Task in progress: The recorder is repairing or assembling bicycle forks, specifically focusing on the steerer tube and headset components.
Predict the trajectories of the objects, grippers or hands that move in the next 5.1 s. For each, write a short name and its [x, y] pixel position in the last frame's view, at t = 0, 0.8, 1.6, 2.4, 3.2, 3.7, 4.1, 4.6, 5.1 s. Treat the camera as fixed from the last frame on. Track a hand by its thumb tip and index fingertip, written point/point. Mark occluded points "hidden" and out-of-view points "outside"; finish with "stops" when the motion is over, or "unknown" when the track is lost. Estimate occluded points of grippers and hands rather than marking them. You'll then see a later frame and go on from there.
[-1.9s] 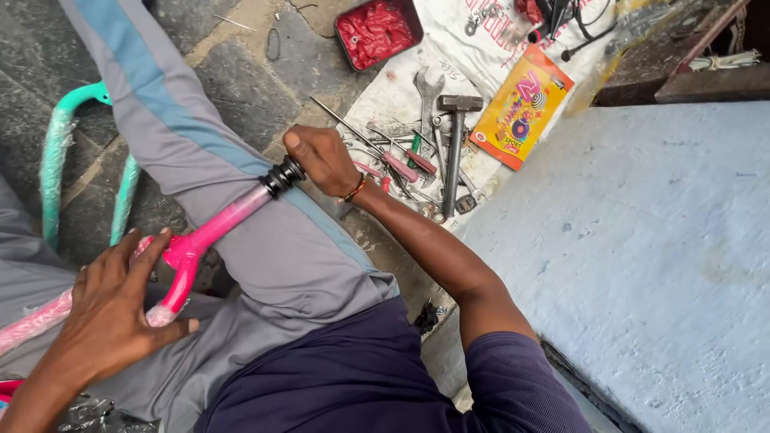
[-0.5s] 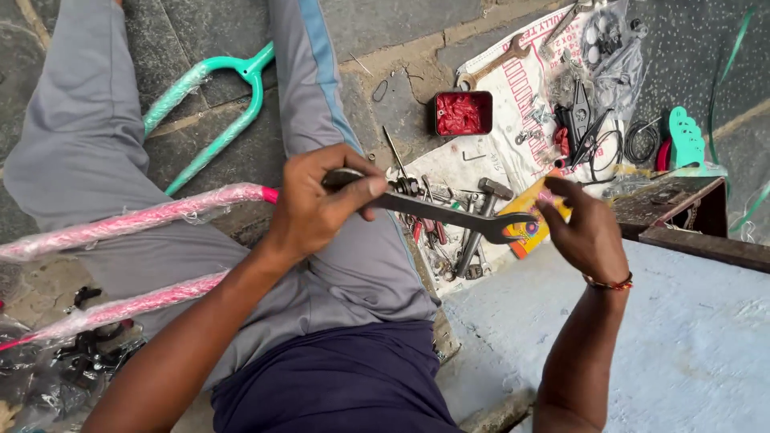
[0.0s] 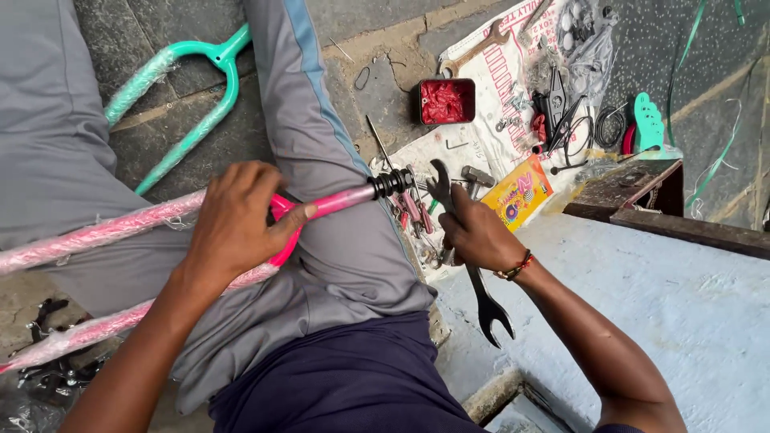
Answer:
pink bicycle fork: [286, 213] [285, 206] [303, 209] [290, 216] [296, 206] [304, 207] [304, 203] [300, 197] [291, 191]
large double open-ended wrench: [469, 256] [438, 252] [422, 231] [418, 241] [430, 252] [391, 206] [408, 203] [444, 224] [406, 220]
stack of black headset rings: [391, 183] [383, 171] [393, 176] [384, 174] [391, 168] [395, 175] [390, 169] [390, 164] [386, 163]
left hand: [314, 212]/[283, 183] [318, 213]/[286, 197] [333, 219]/[297, 206] [248, 235]/[212, 196] [276, 263]/[270, 174] [281, 255]/[294, 187] [291, 248]/[274, 186] [294, 242]/[270, 180] [287, 212]/[269, 210]
right hand: [440, 214]/[450, 209] [409, 198]/[413, 188] [416, 203]/[420, 189] [413, 202]/[419, 198] [421, 203]/[424, 202] [416, 161]/[403, 176] [441, 204]/[445, 207] [466, 217]/[463, 210] [419, 208]/[427, 210]

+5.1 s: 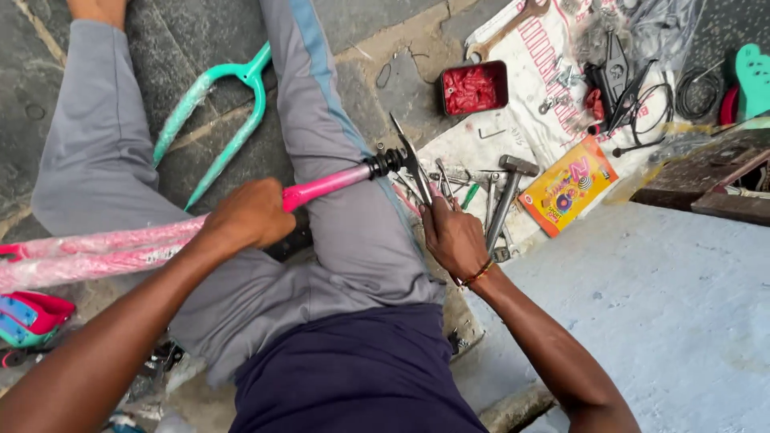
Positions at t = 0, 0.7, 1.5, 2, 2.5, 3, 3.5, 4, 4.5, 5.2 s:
pink bicycle fork: [289, 198] [293, 202] [289, 194] [223, 182] [222, 194] [222, 204] [177, 231] [214, 205] [227, 192] [224, 169]
large double open-ended wrench: [434, 216] [441, 228] [429, 214] [624, 153] [651, 323] [547, 342] [415, 267] [414, 279] [427, 265] [440, 232]
stack of black headset rings: [385, 162] [384, 164] [380, 157] [355, 73] [248, 145] [148, 212] [195, 257] [293, 181] [322, 181] [324, 173]
left hand: [285, 219]/[272, 217] [283, 236]/[272, 201] [272, 221]/[270, 207] [227, 205]/[220, 154] unknown
right hand: [422, 207]/[432, 209] [427, 215]/[438, 222] [416, 205]/[427, 214] [606, 149]/[589, 139] [650, 321]/[605, 287] [535, 356]/[496, 313] [407, 263]/[393, 225] [420, 326]/[430, 278] [426, 296]/[431, 249] [453, 254]/[445, 217]

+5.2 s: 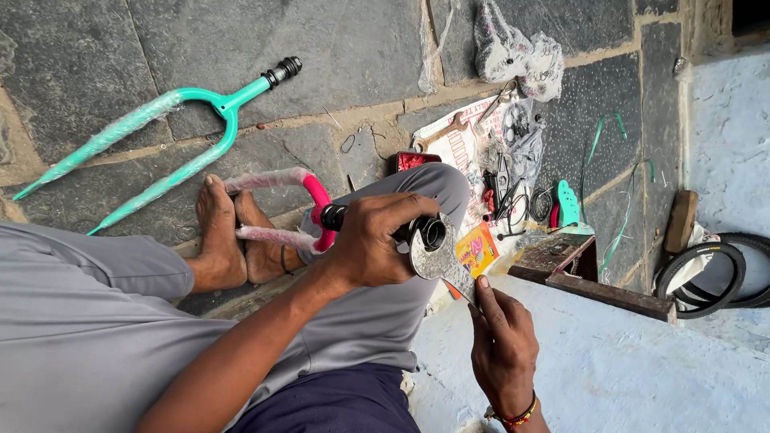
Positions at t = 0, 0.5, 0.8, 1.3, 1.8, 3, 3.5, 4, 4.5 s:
pink bicycle fork: [321, 214] [326, 203] [323, 191] [333, 175] [336, 172] [326, 209] [320, 207] [325, 197] [333, 190]
large double open-ended wrench: [469, 289] [480, 281] [497, 252] [495, 167] hidden [460, 297] [466, 280] [482, 203] hidden
stack of black headset rings: [426, 232] [431, 228] [434, 208] [435, 184] [395, 204] [413, 225] [412, 230] [425, 213] [400, 209]
left hand: [442, 245]/[438, 218] [444, 238]/[439, 211] [439, 224]/[438, 195] [456, 203]/[449, 161] [418, 219]/[416, 192] [428, 246]/[428, 212] [427, 246]/[428, 215] [442, 241]/[431, 199] [429, 229]/[419, 199]
right hand: [475, 307]/[481, 277] [490, 281]/[496, 256] [507, 240]/[505, 225] [490, 125]/[510, 117] unknown

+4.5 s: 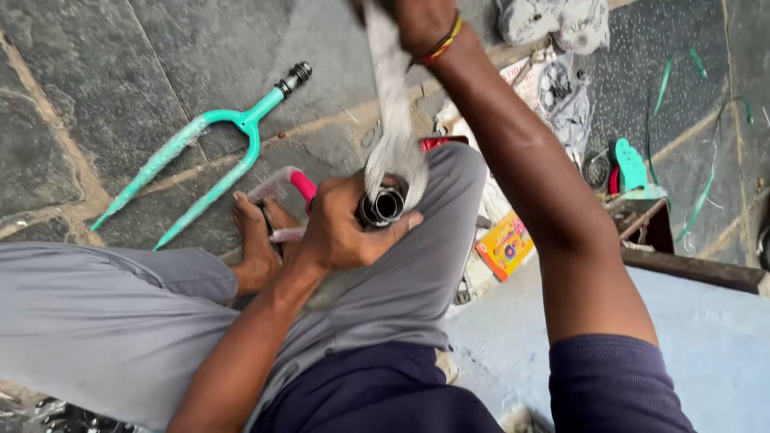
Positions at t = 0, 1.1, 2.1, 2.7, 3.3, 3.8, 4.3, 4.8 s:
pink bicycle fork: [309, 196] [317, 213] [311, 219] [321, 227] [313, 227] [312, 230] [320, 242] [304, 283]
large double open-ended wrench: hidden [488, 240] [414, 14] [477, 289] [474, 292] [490, 167] [491, 189] [491, 210]
stack of black headset rings: [381, 207] [403, 213] [392, 228] [409, 229] [408, 229] [406, 239] [398, 241] [385, 266]
left hand: [415, 224]/[400, 194] [424, 228]/[417, 197] [423, 249]/[411, 208] [439, 242]/[428, 218] [428, 252]/[421, 219] [424, 264]/[423, 221] [430, 269]/[422, 222] [418, 273]/[394, 246]

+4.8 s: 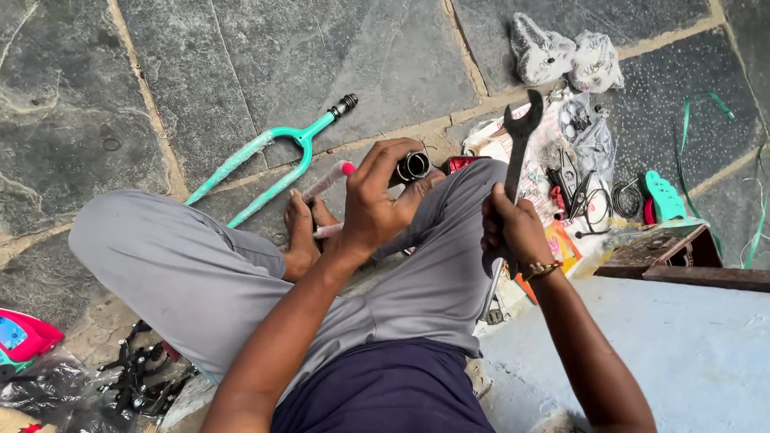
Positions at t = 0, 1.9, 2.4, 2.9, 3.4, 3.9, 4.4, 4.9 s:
pink bicycle fork: [345, 178] hidden hidden [354, 167] [376, 182] [376, 182] [374, 182] [380, 197]
large double open-ended wrench: [510, 186] [373, 171] stops
stack of black headset rings: [410, 167] hidden hidden [417, 178] [438, 188] [446, 185] [441, 188] [383, 197]

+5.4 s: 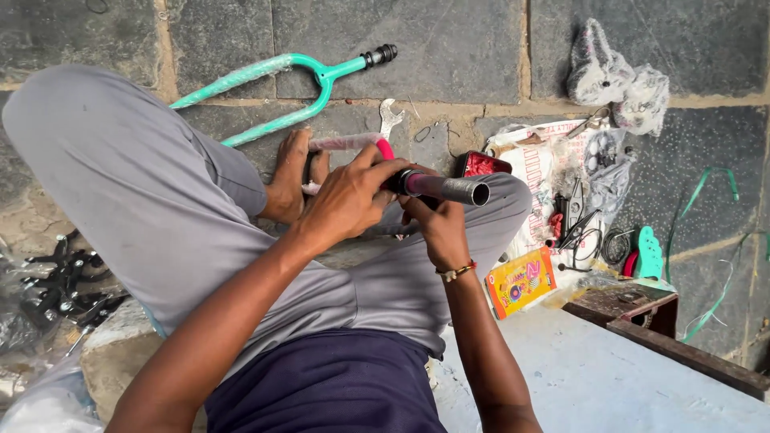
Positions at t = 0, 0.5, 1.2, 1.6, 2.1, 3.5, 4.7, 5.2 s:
pink bicycle fork: [387, 162] [386, 157] [407, 180] [388, 183] [388, 183] [395, 162] [338, 121] [340, 105]
stack of black headset rings: [403, 182] [456, 190] [665, 240] [500, 161] [448, 136] [423, 157] [413, 132] [413, 132]
left hand: [387, 197]/[405, 162] [432, 212]/[455, 160] [582, 217]/[568, 187] [545, 208]/[531, 182] [414, 254]/[421, 238] [455, 212]/[461, 181] [362, 110]/[352, 78] [361, 97]/[349, 67]
right hand: [400, 198]/[404, 169] [441, 223]/[449, 165] [578, 211]/[543, 185] [519, 183]/[512, 169] [441, 125]/[432, 126] [424, 159]/[423, 163] [410, 137]/[413, 134] [441, 133]/[444, 140]

